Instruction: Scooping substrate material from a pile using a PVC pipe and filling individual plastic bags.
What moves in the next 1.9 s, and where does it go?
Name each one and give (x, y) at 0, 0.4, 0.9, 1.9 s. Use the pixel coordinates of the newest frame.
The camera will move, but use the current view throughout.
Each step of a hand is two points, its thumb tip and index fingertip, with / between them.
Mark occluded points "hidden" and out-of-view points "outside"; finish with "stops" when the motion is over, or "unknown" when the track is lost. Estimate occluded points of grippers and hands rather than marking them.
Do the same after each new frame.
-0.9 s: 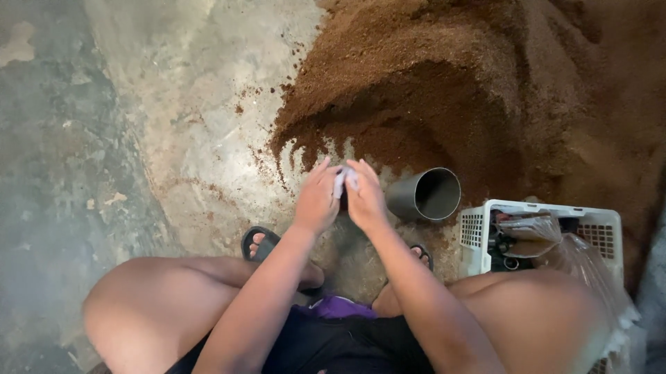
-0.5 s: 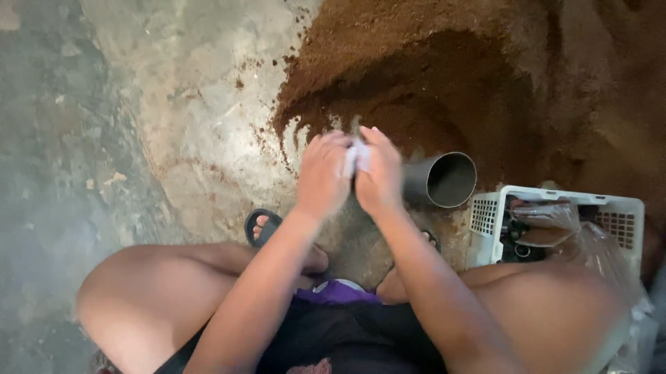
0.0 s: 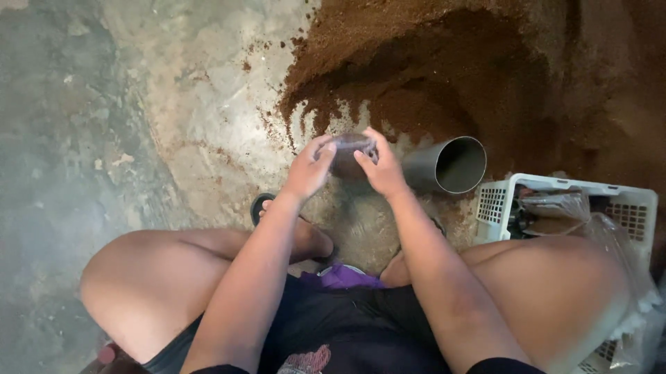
left hand: (337, 144)/(334, 139) (318, 127)/(325, 137) (304, 125)/(319, 136) (340, 169)/(347, 152)
right hand: (355, 152)/(365, 131) (341, 176)/(378, 130) (346, 175)/(374, 139) (347, 184)/(359, 136)

